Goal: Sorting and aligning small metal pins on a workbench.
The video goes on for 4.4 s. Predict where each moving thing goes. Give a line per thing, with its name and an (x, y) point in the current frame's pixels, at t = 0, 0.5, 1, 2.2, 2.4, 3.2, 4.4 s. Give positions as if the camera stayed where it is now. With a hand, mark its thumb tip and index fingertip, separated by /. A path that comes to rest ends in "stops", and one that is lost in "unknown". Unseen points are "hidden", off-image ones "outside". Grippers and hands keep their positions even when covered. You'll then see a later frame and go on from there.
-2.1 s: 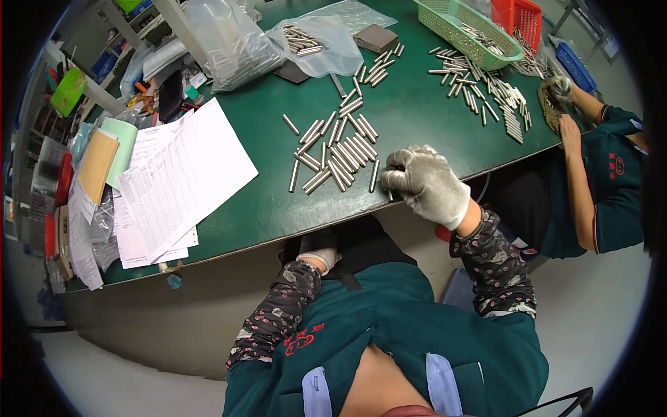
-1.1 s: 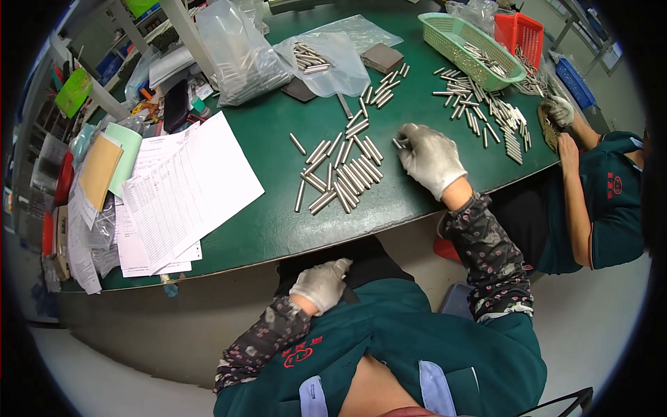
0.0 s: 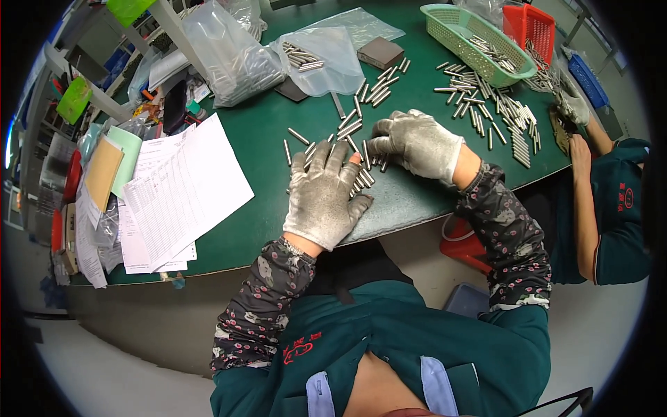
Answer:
bunch of metal pins: (354, 181) (359, 185) (368, 197) (359, 194) (360, 194) (348, 196) (321, 204)
left hand: (366, 198)/(355, 158) (368, 200)/(357, 160) (358, 209)/(367, 177) (347, 220)/(335, 164) (351, 226)/(341, 172) unknown
right hand: (391, 155)/(372, 151) (402, 202)/(389, 195) (404, 209)/(398, 188) (381, 226)/(375, 172) (387, 222)/(381, 171) (357, 214)/(353, 173) (350, 204)/(343, 197)

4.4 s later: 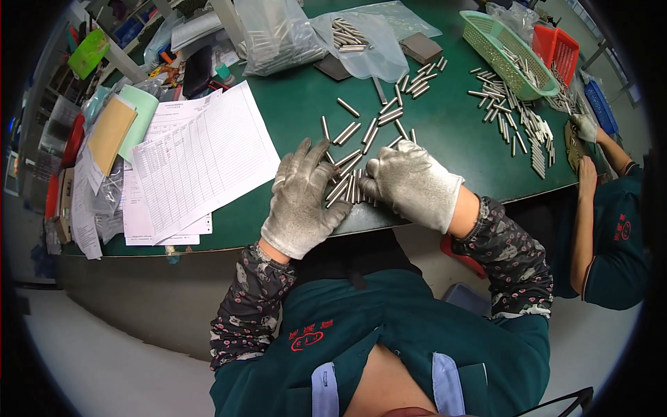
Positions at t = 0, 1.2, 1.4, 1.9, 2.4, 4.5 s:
bunch of metal pins: (352, 188) (332, 181) (341, 184) (343, 189) (340, 188) (394, 183)
left hand: (344, 204)/(337, 170) (330, 187)/(307, 169) (344, 196)/(321, 180) (339, 215)/(321, 202) (339, 207)/(321, 196) (370, 211)/(366, 161)
right hand: (383, 190)/(374, 183) (365, 181)/(384, 183) (374, 174)/(393, 180) (362, 196)/(372, 172) (355, 197)/(368, 174) (420, 199)/(418, 158)

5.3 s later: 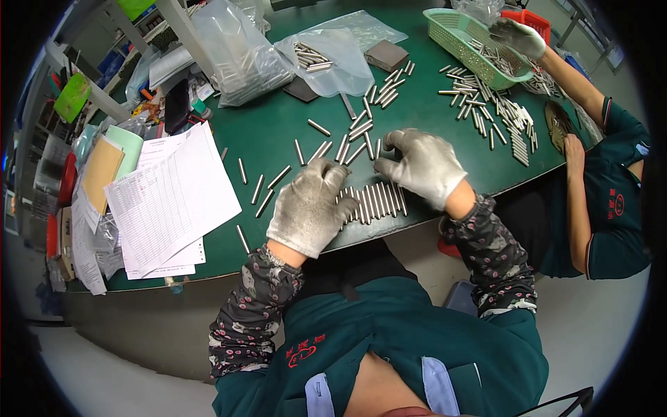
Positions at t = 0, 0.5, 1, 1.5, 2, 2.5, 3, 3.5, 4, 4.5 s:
metal pin: (378, 149) (376, 134) (419, 168) hidden hidden hidden hidden hidden hidden hidden
metal pin: hidden hidden hidden (388, 130) (398, 133) (407, 136) (421, 163) hidden hidden hidden
left hand: (353, 201)/(343, 174) (350, 160)/(334, 145) (344, 159)/(336, 147) (343, 165)/(340, 150) (340, 168)/(339, 151) (341, 166)/(345, 156) (330, 163)/(336, 158) (306, 230)/(312, 206) (327, 236)/(317, 195) (314, 212)/(310, 198)
right hand: (380, 168)/(389, 154) (382, 143)/(386, 139) (425, 171)/(427, 164) (386, 164)/(384, 148) (367, 157)/(368, 151) (432, 180)/(438, 180) (428, 167)/(429, 166) (431, 182)/(431, 178) (414, 216)/(410, 165) (414, 205)/(412, 167)

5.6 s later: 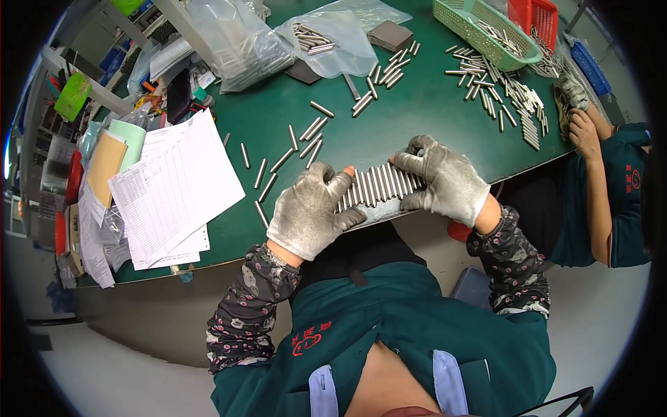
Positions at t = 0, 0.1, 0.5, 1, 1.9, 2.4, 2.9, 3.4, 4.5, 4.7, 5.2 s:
bunch of metal pins: (377, 186) (377, 185) (359, 183) (351, 185) (361, 190) (359, 188) (356, 185) (363, 187) (359, 190) stops
left hand: (358, 220)/(350, 171) (358, 221)/(348, 166) (350, 258)/(305, 173) (356, 262)/(300, 172) (354, 252)/(291, 168) (352, 254)/(289, 165) (356, 245)/(297, 159) (359, 226)/(324, 152) (327, 229)/(319, 191) (334, 229)/(324, 189) (320, 220)/(299, 183)
right hand: (403, 206)/(399, 159) (400, 205)/(396, 153) (375, 252)/(318, 211) (383, 254)/(325, 212) (406, 245)/(347, 206) (380, 250)/(326, 214) (378, 248)/(326, 208) (384, 226)/(377, 151) (399, 212)/(401, 154) stops

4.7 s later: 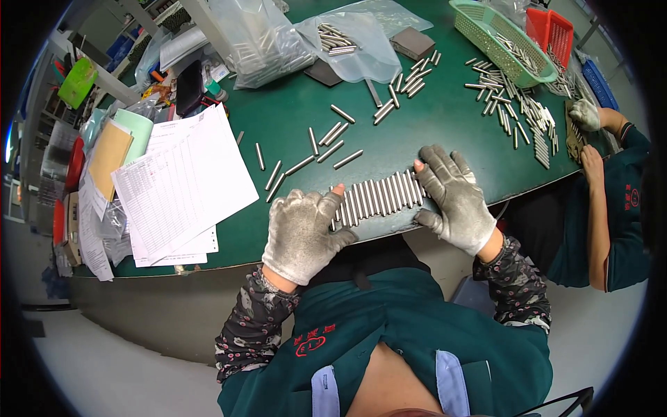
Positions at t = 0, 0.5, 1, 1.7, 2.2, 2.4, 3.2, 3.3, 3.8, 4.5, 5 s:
bunch of metal pins: (376, 198) (373, 197) (372, 195) (360, 199) (384, 203) (391, 197) (372, 201) (380, 207) (386, 198) (379, 248) (374, 252)
left hand: (346, 236)/(339, 195) (333, 226)/(314, 188) (331, 232)/(309, 181) (356, 222)/(327, 166) (383, 252)/(389, 180) (388, 251)/(394, 180) (365, 228)/(346, 201) (387, 224)/(369, 198) (345, 224)/(335, 207) (348, 224)/(392, 217) (404, 278)/(402, 251)

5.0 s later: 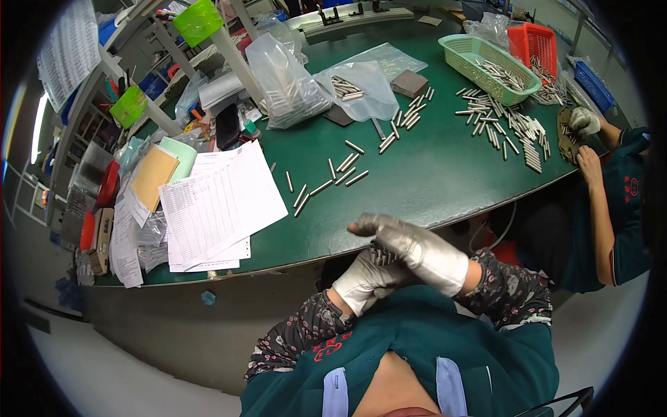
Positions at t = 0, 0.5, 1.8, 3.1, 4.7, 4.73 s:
bunch of metal pins: (382, 255) (381, 243) (389, 184) (405, 182) (365, 190) (363, 188)
left hand: (409, 275)/(407, 255) (399, 260)/(394, 227) (406, 208)/(382, 164) (383, 199)/(364, 162) (380, 207)/(369, 170) (379, 207)/(368, 170)
right hand: (377, 233)/(353, 226) (351, 206)/(351, 216) (374, 168)/(381, 163) (389, 160)/(392, 164) (372, 129)/(369, 150) (373, 135)/(371, 153)

